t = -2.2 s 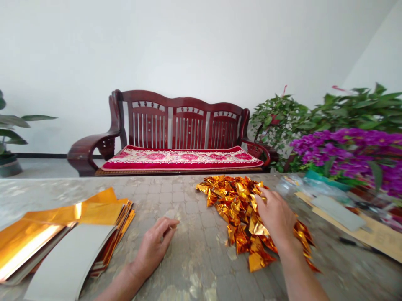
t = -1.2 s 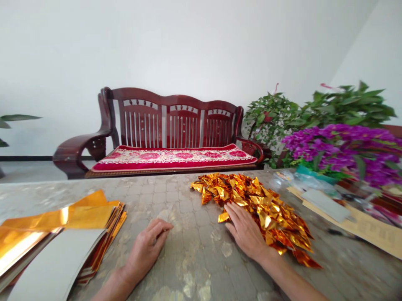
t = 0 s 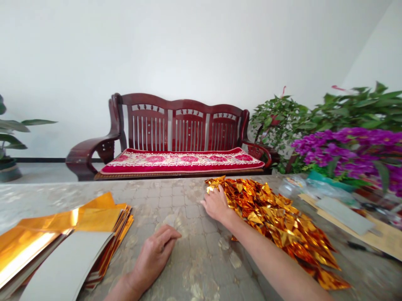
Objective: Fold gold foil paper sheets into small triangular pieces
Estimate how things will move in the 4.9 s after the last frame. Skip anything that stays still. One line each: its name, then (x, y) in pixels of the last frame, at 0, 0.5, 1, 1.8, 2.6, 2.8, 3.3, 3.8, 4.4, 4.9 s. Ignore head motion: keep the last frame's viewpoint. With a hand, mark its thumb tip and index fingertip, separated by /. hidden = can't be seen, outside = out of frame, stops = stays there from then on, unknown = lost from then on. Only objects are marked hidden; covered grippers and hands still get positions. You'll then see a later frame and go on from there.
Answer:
pile of folded gold foil pieces: (271, 219) (273, 218) (274, 217) (275, 222) (276, 226) stops
left hand: (174, 237)/(180, 241) (174, 237)/(180, 242) (175, 237)/(180, 242) (174, 239)/(180, 243) (173, 239)/(180, 243) (173, 238)/(180, 242) (172, 242)/(179, 244) (145, 204)/(149, 201) (77, 223)/(71, 210) (71, 231)/(67, 226)
right hand: (200, 200)/(205, 198) (201, 178)/(206, 177) (215, 189)/(218, 188) (211, 204)/(213, 203) (208, 222)/(204, 216) (208, 221)/(205, 219) (185, 234)/(179, 227) (186, 235)/(181, 228) (187, 233)/(181, 228) (188, 231)/(181, 227)

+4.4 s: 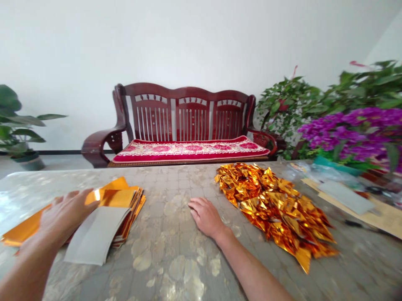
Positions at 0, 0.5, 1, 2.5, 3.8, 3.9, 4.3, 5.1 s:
left hand: (101, 201)/(95, 191) (97, 206)/(93, 203) (106, 194)/(104, 187) (173, 220)/(180, 220) (181, 223)/(179, 226) (178, 222)/(177, 227) (176, 220)/(176, 226) (178, 227)/(180, 230)

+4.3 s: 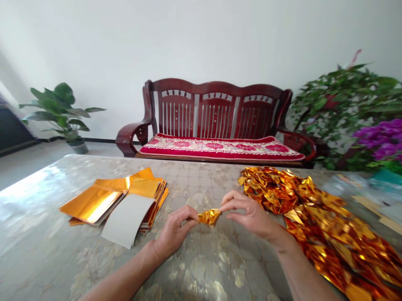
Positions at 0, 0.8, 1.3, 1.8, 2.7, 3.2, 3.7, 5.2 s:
small folded gold foil piece: (210, 217) (205, 224) (204, 224) (202, 225) (202, 228) (202, 230) (204, 217) (294, 214)
left hand: (199, 219)/(198, 225) (200, 227)/(201, 229) (201, 228)/(204, 233) (198, 225)/(198, 227) (197, 230)/(197, 237) (193, 234)/(197, 238) (194, 218)/(193, 221) (189, 216)/(194, 210)
right hand: (226, 214)/(218, 212) (213, 224)/(210, 228) (210, 226)/(205, 230) (209, 226)/(202, 222) (209, 226)/(207, 237) (207, 228)/(204, 236) (215, 218)/(208, 215) (296, 204)/(292, 203)

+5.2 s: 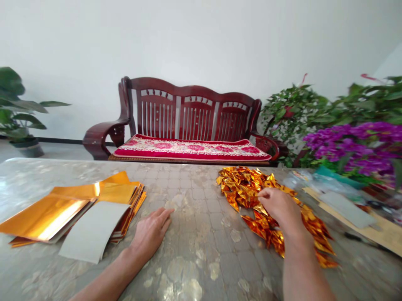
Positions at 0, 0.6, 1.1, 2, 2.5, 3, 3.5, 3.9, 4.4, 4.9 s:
gold foil sheet with grey back: (94, 230) (94, 230) (94, 230) (93, 237) (94, 217) (96, 224) (95, 214) (97, 214) (96, 214) (166, 211)
left hand: (168, 219)/(173, 211) (171, 217)/(175, 212) (121, 193)/(127, 192) (111, 222)/(117, 213) (111, 204)/(129, 190) (109, 221)/(116, 207) (71, 254)/(113, 214) (77, 249)/(110, 218) (98, 218)/(107, 218) (171, 221)/(172, 219)
right hand: (262, 198)/(259, 197) (251, 195)/(246, 194) (198, 215)/(194, 218) (197, 214)/(195, 216) (198, 214)/(194, 217) (199, 215)/(195, 217) (198, 215)/(195, 216) (198, 215)/(195, 217) (198, 215)/(195, 216) (185, 229)/(175, 213)

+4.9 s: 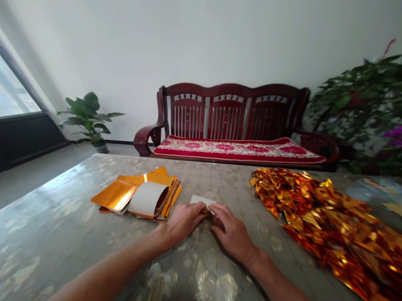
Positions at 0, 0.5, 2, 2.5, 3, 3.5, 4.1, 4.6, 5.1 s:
gold foil sheet with grey back: (202, 204) (217, 206) (214, 209) (213, 206) (213, 203) (217, 204) stops
left hand: (205, 215)/(206, 214) (204, 210)/(204, 213) (201, 208)/(202, 213) (201, 211)/(202, 198) (207, 214)/(209, 214) (209, 217)/(207, 221) (209, 216)/(208, 219) (207, 214)/(204, 219) (206, 214)/(203, 218)
right hand: (219, 225)/(209, 208) (227, 213)/(224, 213) (224, 222)/(220, 216) (232, 214)/(226, 216) (226, 215)/(224, 216) (224, 220)/(222, 221) (231, 215)/(229, 221) stops

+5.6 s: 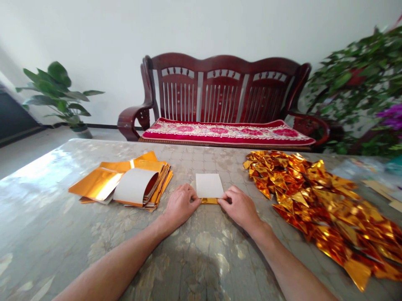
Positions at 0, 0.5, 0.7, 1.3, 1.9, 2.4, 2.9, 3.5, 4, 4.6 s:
gold foil sheet with grey back: (209, 187) (210, 188) (209, 187) (209, 188) (209, 187) (208, 187) (207, 187) (201, 191) (198, 189) (199, 185)
left hand: (198, 199)/(195, 203) (198, 198)/(194, 203) (198, 198)/(194, 203) (198, 199)/(194, 203) (204, 205)/(211, 203) (204, 211)/(207, 206) (198, 211)/(201, 210) (205, 216)/(210, 218) (209, 206)/(215, 196) (199, 192)/(203, 195)
right hand: (221, 198)/(223, 203) (221, 198)/(223, 203) (220, 198)/(224, 203) (220, 197)/(227, 202) (222, 196)/(228, 201) (217, 197)/(221, 186) (232, 189)/(230, 189) (220, 191)/(221, 189) (220, 193)/(217, 182) (218, 194)/(215, 194)

